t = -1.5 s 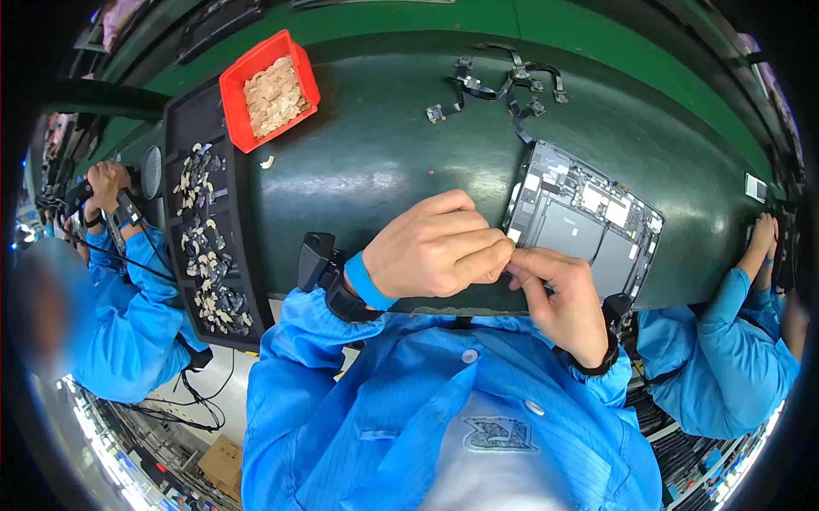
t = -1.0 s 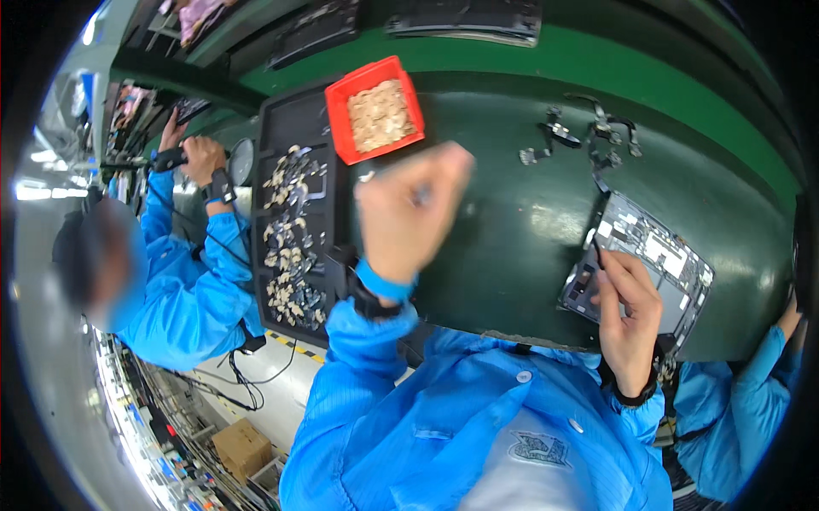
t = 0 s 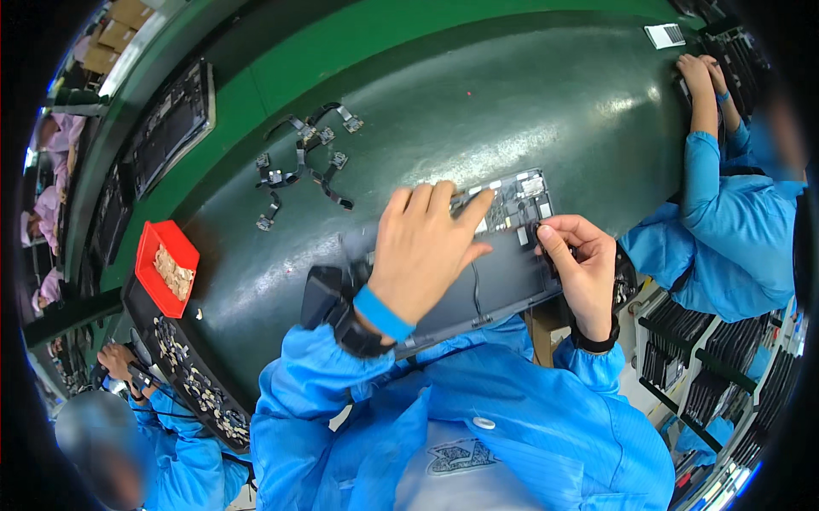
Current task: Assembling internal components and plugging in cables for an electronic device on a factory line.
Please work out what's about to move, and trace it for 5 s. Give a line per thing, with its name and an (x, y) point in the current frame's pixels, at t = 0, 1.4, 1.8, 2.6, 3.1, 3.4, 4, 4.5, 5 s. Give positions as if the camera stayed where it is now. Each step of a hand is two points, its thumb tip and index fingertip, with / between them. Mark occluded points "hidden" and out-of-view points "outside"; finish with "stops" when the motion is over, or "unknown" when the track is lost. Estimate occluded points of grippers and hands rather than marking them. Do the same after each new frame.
black flex cable with small circuit board: (534, 236) (517, 240) (516, 240) (515, 241) (529, 248) (552, 248) (548, 246) (548, 238) (554, 244)
left hand: (482, 247)/(491, 192) (482, 260)/(496, 231) (482, 258)/(497, 231) (482, 252)/(498, 226) (480, 258)/(497, 227) (535, 272)/(540, 250) (529, 261)/(537, 249) (540, 255)/(544, 241) (546, 255)/(550, 237)
right hand: (542, 230)/(542, 221) (521, 228)/(520, 223) (520, 227)/(519, 223) (521, 225)/(523, 224) (552, 215)/(559, 212) (553, 219)/(555, 211) (578, 213)/(578, 202) (573, 214)/(573, 205) (578, 221)/(572, 226)

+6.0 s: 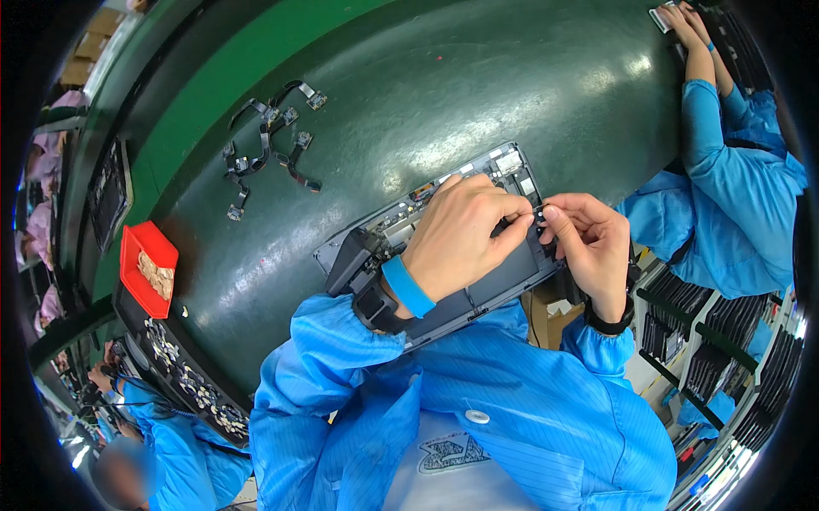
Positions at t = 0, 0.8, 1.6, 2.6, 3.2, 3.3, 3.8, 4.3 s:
black flex cable with small circuit board: (537, 215) (540, 213) (556, 217) (548, 232) (557, 238) (554, 233) (561, 242) (542, 263)
left hand: (525, 224)/(522, 217) (523, 219)/(524, 206) (524, 226)/(524, 212) (519, 247)/(527, 230) (528, 236)/(530, 223) (527, 235)/(529, 224) (524, 245)/(527, 232) (499, 270)/(515, 239)
right hand: (548, 211)/(543, 202) (550, 207)/(545, 199) (562, 228)/(565, 214) (557, 232)/(555, 224) (563, 244)/(562, 227) (561, 237)/(557, 224) (566, 250)/(574, 241) (538, 287)/(549, 269)

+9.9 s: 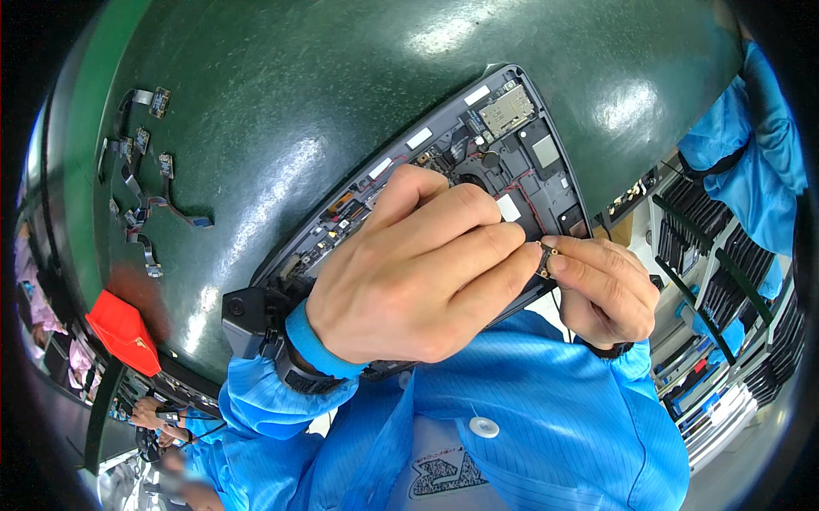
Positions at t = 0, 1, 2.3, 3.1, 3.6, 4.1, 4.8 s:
open gray device chassis: (431, 224) (431, 224) (431, 224) (431, 224) (431, 224) (431, 224) (407, 210)
black flex cable with small circuit board: (546, 261) (549, 258) (562, 192) (514, 202) (534, 185) (534, 185) (517, 168)
left hand: (495, 285)/(525, 248) (503, 273)/(524, 243) (522, 232)/(546, 198) (503, 220)/(509, 203) (521, 213)/(534, 197) (526, 214)/(537, 195) (511, 301)/(510, 188)
right hand: (549, 267)/(554, 255) (543, 260)/(556, 251) (575, 204)/(568, 179) (559, 178)/(550, 160) (577, 170)/(565, 154) (577, 174)/(565, 158) (550, 165)/(553, 152)

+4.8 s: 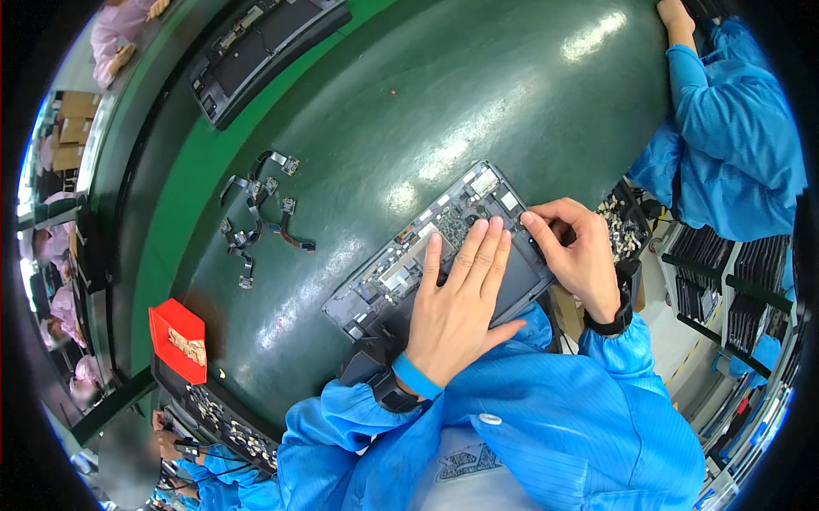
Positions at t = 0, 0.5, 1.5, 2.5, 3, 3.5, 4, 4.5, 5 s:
open gray device chassis: (442, 262) (440, 273) (215, 215) (127, 258) stops
open gray device chassis: (266, 54) (266, 54) (266, 54) (260, 65) (412, 25) (445, 202) (439, 226) (410, 254) (375, 288)
black flex cable with small circuit board: hidden hidden hidden hidden hidden (198, 391) (199, 354) (170, 427) (397, 315)
left hand: (520, 326)/(503, 235) (533, 309)/(522, 224) (567, 385)/(575, 349) (517, 280)/(516, 273) (477, 345)/(486, 336) (205, 399)/(194, 394) (205, 367)/(201, 364) (170, 444)/(168, 433) (426, 359)/(413, 347)
right hand: (528, 220)/(532, 213) (536, 215)/(540, 201) outside (280, 24)/(309, 22) (538, 36)/outside (517, 155)/(503, 140) (506, 183)/(499, 162) (478, 208)/(473, 192) (401, 315)/(380, 295)

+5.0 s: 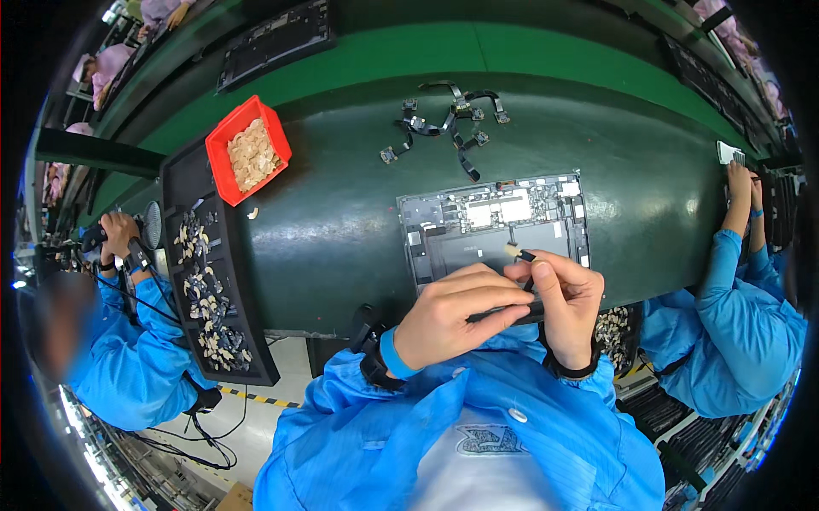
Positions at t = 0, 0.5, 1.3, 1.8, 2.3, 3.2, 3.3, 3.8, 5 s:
black flex cable with small circuit board: (527, 268) (502, 271) (474, 222) (473, 254) (492, 218) (549, 284) (576, 286) (563, 229) (554, 228)
left hand: (518, 317)/(524, 299) (484, 274)/(487, 252) (383, 225)/(366, 200) (454, 255)/(457, 237) (242, 163)/(230, 146) (539, 286)/(540, 279) (542, 283)/(548, 272) (521, 229)/(548, 210) (512, 225)/(538, 212)
right hand: (532, 269)/(520, 247) (507, 281)/(494, 261) (496, 238)/(486, 209) (484, 262)/(470, 244) (512, 242)/(502, 225) (551, 265)/(540, 245) (595, 267)/(583, 253) (572, 232)/(575, 218) (558, 217)/(558, 219)

